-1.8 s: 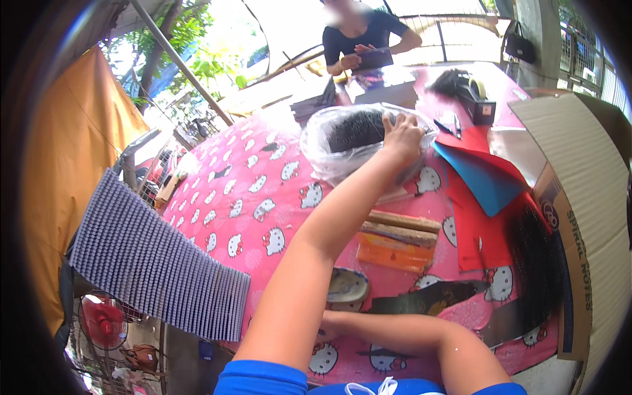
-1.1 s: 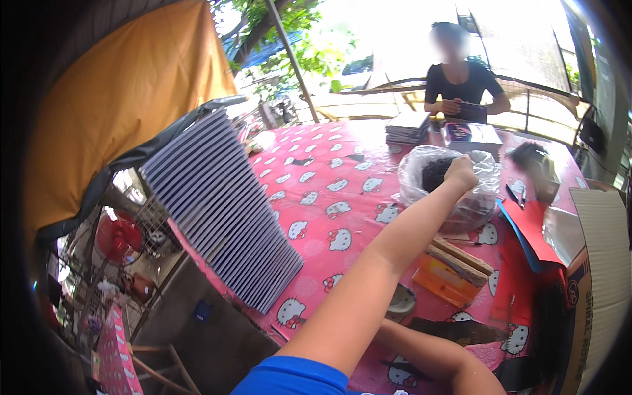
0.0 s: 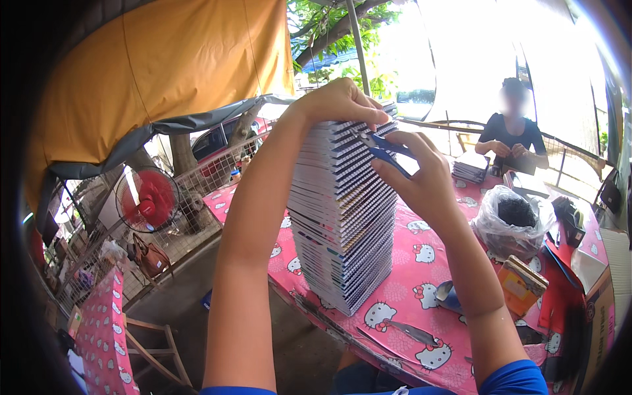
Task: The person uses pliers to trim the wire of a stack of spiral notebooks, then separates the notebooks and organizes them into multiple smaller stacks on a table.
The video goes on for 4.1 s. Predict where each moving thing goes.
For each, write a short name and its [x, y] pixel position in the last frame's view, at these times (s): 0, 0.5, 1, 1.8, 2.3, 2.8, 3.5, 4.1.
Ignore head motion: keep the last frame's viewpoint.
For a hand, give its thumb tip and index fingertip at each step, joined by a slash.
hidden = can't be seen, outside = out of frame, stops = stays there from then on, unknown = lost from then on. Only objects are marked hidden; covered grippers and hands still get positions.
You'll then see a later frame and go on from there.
blue-handled cutting pliers: [383, 147] [382, 146] [372, 156] [377, 162] [368, 170] [372, 172] [365, 182] [363, 190]
left hand: [381, 122]/[374, 124] [382, 119]/[367, 125] [386, 119]/[364, 133] [390, 121]/[365, 136] [388, 133]/[373, 141] [387, 132]/[373, 141] [387, 141]/[371, 149] [383, 141]/[372, 142]
right hand: [379, 165]/[390, 138] [378, 162]/[391, 136] [377, 158]/[377, 158] [375, 179]/[386, 151] [375, 163]/[378, 164] [368, 189]/[382, 161] [374, 175]/[371, 187] [376, 177]/[366, 196]

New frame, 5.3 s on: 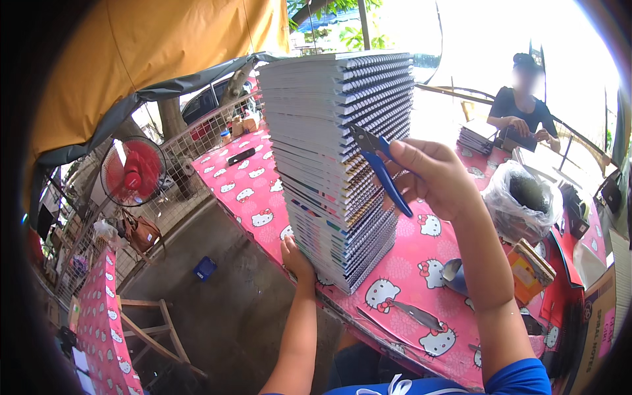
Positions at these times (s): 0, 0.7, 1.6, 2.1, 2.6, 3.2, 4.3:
blue-handled cutting pliers: [376, 154] [390, 148] [386, 153] [384, 159] [380, 171] [381, 169] [394, 179]
left hand: [285, 237]/[295, 235] [287, 238]/[295, 237] [288, 238]/[300, 238] [287, 239]/[301, 238] [287, 238]/[300, 239] [287, 239]/[301, 237] [339, 144]/[360, 147]
right hand: [393, 146]/[382, 161] [386, 163]/[395, 143] [399, 142]/[390, 157] [380, 179]/[398, 148] [399, 162]/[381, 176] [390, 178]/[389, 171] [398, 198]/[407, 164]

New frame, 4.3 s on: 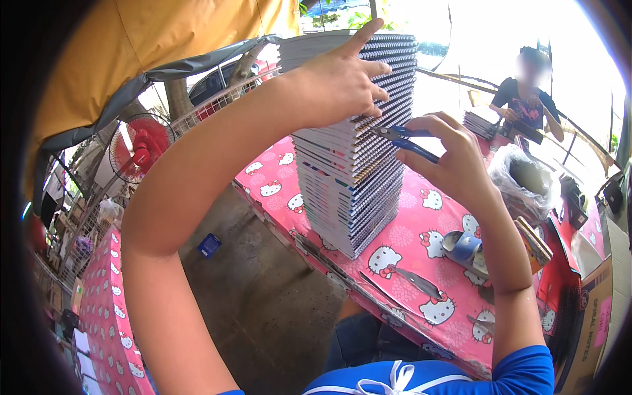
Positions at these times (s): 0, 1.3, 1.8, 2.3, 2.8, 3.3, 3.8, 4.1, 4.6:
blue-handled cutting pliers: [400, 137] [388, 146] [387, 158] [383, 160] [384, 167] [380, 171] [375, 179] [379, 179] [377, 185]
left hand: [352, 107]/[371, 112] [346, 128]/[379, 127] [343, 138]/[378, 131] [351, 133]/[374, 133] [362, 131]/[380, 135] [347, 142]/[375, 146] [346, 150]/[374, 152] [342, 151]/[375, 152] [344, 159]/[372, 157]
right hand: [403, 154]/[412, 126] [393, 140]/[391, 149] [391, 154]/[390, 159] [382, 164]/[388, 155] [376, 178]/[389, 162] [385, 179]/[389, 172] [382, 180]/[382, 178] [378, 185]/[384, 178] [374, 198]/[385, 182]

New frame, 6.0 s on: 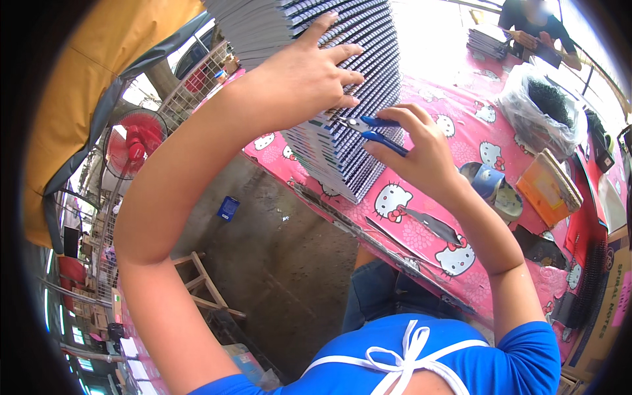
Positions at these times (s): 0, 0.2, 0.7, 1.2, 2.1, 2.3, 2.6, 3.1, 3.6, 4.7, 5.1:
blue-handled cutting pliers: [370, 129] [358, 128] [367, 136] [366, 143] [365, 153] [363, 154] [366, 158] [365, 165] [370, 169] [359, 170] [365, 177]
left hand: [335, 99]/[349, 101] [331, 99]/[352, 98] [324, 110]/[348, 106] [336, 109]/[353, 108] [339, 121]/[357, 122] [340, 120]/[354, 121] [342, 129]/[363, 129] [342, 129]/[361, 130] [344, 129]/[357, 131] [347, 147]/[358, 143] [349, 146]/[361, 144]
right hand: [367, 145]/[379, 121] [364, 134]/[372, 135] [363, 142]/[372, 126] [362, 155]/[374, 130] [368, 162]/[374, 150] [362, 169]/[372, 144] [366, 161]/[371, 156] [368, 158]/[372, 169] [367, 166]/[373, 170] [365, 173]/[375, 176] [366, 191]/[376, 167]

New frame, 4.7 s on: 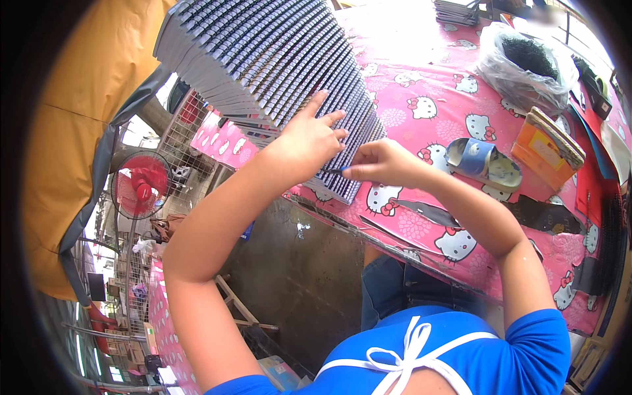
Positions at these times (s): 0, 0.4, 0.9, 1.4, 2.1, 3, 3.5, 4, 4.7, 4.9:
blue-handled cutting pliers: [341, 172] [348, 177] [355, 180] [359, 182] [355, 186] [363, 189] [368, 188] [364, 188] [362, 190] [368, 193]
left hand: [323, 152]/[336, 145] [325, 151]/[339, 145] [327, 155]/[343, 148] [329, 158]/[351, 148] [331, 162]/[346, 155] [340, 169]/[356, 159] [343, 167]/[344, 156] [339, 175]/[347, 162] [337, 178]/[348, 165] [345, 174]/[355, 162]
right hand: [345, 174]/[359, 174] [351, 191]/[356, 165] [358, 194]/[360, 167] [360, 196]/[364, 171] [361, 198]/[361, 173] [362, 186]/[372, 186] [370, 199]/[370, 174] [364, 197]/[369, 183] [363, 198]/[370, 176] [361, 184]/[376, 191]

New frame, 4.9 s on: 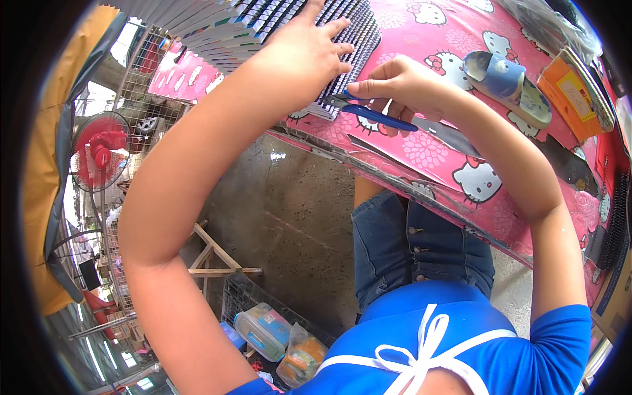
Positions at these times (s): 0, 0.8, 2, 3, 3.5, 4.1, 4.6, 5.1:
blue-handled cutting pliers: [359, 107] [367, 105] [369, 108] [364, 111] [368, 120] [361, 114] [370, 114] [375, 105]
left hand: [325, 81]/[339, 65] [321, 95]/[340, 80] [312, 92]/[338, 83] [333, 95]/[334, 84] [334, 91]/[335, 83] [339, 95]/[337, 82] [339, 96]/[353, 86] [237, 73]/[255, 59]
right hand: [350, 93]/[369, 105] [365, 121]/[371, 93] [375, 120]/[375, 91] [368, 121]/[372, 99] [377, 132]/[374, 103] [365, 119]/[379, 112] [371, 125]/[373, 103] [374, 124]/[376, 91]

